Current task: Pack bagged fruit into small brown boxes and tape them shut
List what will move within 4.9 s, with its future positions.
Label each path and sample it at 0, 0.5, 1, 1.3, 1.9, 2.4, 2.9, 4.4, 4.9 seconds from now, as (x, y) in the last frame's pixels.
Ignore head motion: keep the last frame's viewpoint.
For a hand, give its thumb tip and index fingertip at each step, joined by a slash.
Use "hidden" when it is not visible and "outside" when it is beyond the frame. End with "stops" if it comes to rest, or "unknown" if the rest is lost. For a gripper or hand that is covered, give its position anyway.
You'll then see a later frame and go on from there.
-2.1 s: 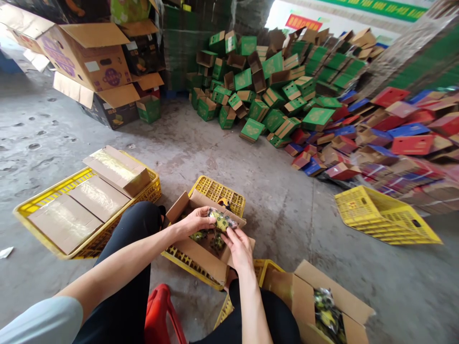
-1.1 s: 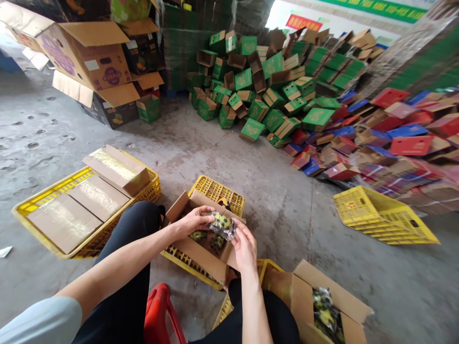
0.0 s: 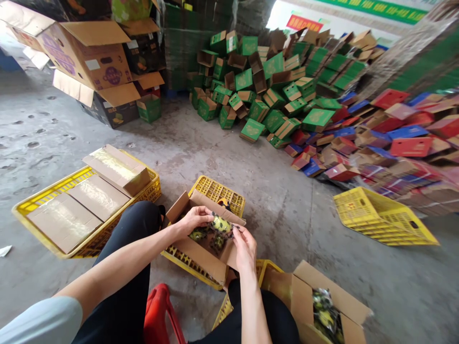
left hand: (215, 218)/(211, 216) (215, 216)/(210, 214) (212, 208)/(212, 212) (216, 217)/(215, 216) (218, 226)/(218, 215) (217, 223)/(218, 217) (219, 226)/(216, 218) (215, 217)/(211, 215) (216, 222)/(215, 210)

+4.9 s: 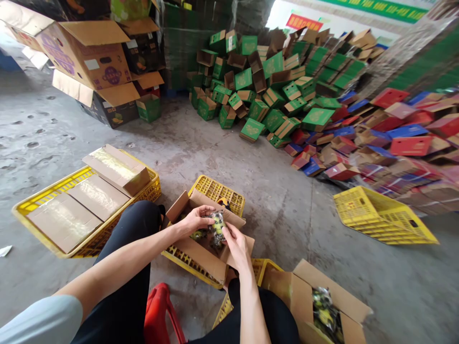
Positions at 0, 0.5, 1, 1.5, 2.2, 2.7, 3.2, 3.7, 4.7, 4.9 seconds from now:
yellow-green fruit in black-patterned plastic bag: (217, 224) (220, 222) (220, 226) (223, 239) hidden hidden hidden hidden hidden hidden
yellow-green fruit in black-patterned plastic bag: hidden hidden hidden hidden hidden (213, 236) (213, 228) (216, 232) (218, 223) (218, 222)
left hand: (216, 221)/(215, 210) (220, 229)/(223, 221) (219, 228)/(217, 228) (202, 223)/(206, 218) (202, 231)/(202, 234) (202, 241)/(205, 242) (213, 217)/(213, 217) (220, 228)/(221, 216) (214, 209)/(212, 214) (214, 208)/(212, 214)
right hand: (225, 226)/(223, 221) (221, 229)/(222, 221) (221, 229)/(229, 214) (223, 239)/(221, 231) (227, 238)/(221, 233) (224, 234)/(220, 230) (225, 227)/(222, 224) (226, 227)/(224, 229) (228, 226)/(229, 228) (229, 226)/(229, 228)

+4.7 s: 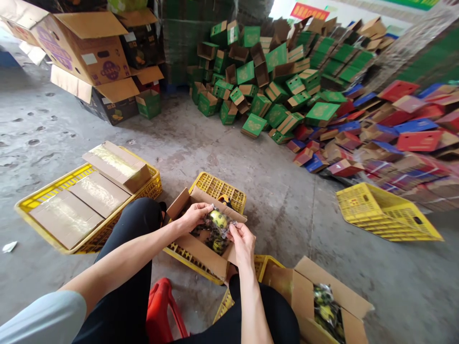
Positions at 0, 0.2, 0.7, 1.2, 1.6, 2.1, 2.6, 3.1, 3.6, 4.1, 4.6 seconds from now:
left hand: (215, 206)/(213, 211) (215, 205)/(213, 211) (215, 205)/(213, 211) (217, 216)/(217, 214) (213, 202)/(216, 211) (216, 212)/(212, 210) (216, 221)/(217, 205) (216, 224)/(220, 210) (217, 214)/(217, 217) (217, 217)/(217, 205) (218, 225)/(222, 213)
right hand: (229, 223)/(230, 225) (230, 223)/(230, 225) (233, 222)/(233, 224) (235, 222)/(233, 223) (236, 222)/(233, 222) (235, 224)/(231, 220) (234, 223)/(238, 216) (230, 225)/(231, 225) (230, 224)/(230, 225) (236, 222)/(236, 216) (237, 223)/(236, 221)

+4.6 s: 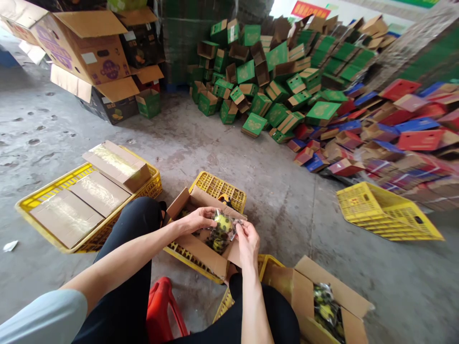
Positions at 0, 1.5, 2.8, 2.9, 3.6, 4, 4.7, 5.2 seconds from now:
yellow-green fruit in black-patterned plastic bag: (224, 224) (223, 220) (225, 234) (225, 234) hidden hidden hidden hidden
yellow-green fruit in black-patterned plastic bag: hidden hidden hidden hidden (213, 230) (217, 228) (221, 223) (222, 227)
left hand: (218, 225)/(222, 212) (218, 214)/(213, 216) unknown
right hand: (237, 222)/(236, 220) (230, 220)/(226, 217) (229, 236)/(228, 233) (228, 234)/(228, 232) (228, 227)/(226, 224) (228, 225)/(226, 221) (229, 223)/(229, 223) (229, 222)/(228, 219)

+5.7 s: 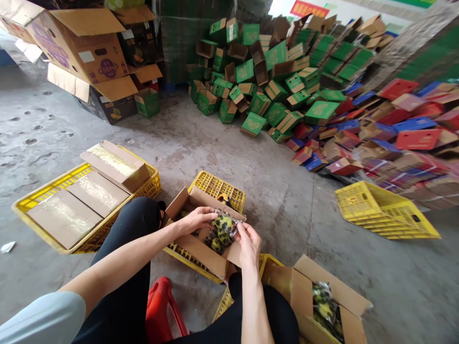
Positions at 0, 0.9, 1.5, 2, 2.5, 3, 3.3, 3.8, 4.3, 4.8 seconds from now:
left hand: (219, 215)/(219, 216) (218, 219)/(218, 206) (219, 219)/(220, 214) (220, 218)/(221, 212) (219, 219)/(221, 221) (216, 208)/(217, 214) (218, 208)/(221, 212) (220, 214)/(217, 219) (217, 209)/(215, 219) (215, 205)/(217, 216)
right hand: (238, 221)/(237, 223) (235, 222)/(233, 217) (236, 222)/(233, 219) (237, 220)/(237, 223) (236, 219)/(234, 220) (229, 221)/(227, 216) (236, 220)/(232, 219) (234, 219)/(230, 222) (230, 219)/(230, 216) (236, 220)/(231, 222)

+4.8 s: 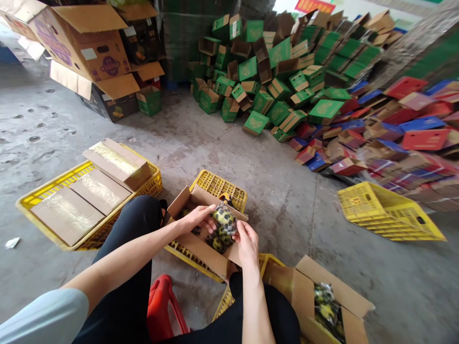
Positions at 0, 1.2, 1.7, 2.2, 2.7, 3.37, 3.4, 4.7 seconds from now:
left hand: (217, 204)/(219, 216) (223, 220)/(225, 215) (222, 220)/(225, 215) (218, 207)/(219, 202) (218, 207)/(219, 204) (217, 205)/(217, 208) (217, 205)/(217, 208) (222, 218)/(221, 220)
right hand: (238, 220)/(233, 222) (235, 221)/(233, 219) (233, 221)/(230, 220) (231, 221)/(229, 218) (226, 222)/(225, 217) (234, 220)/(235, 212) (234, 220)/(235, 212) (241, 217)/(238, 224)

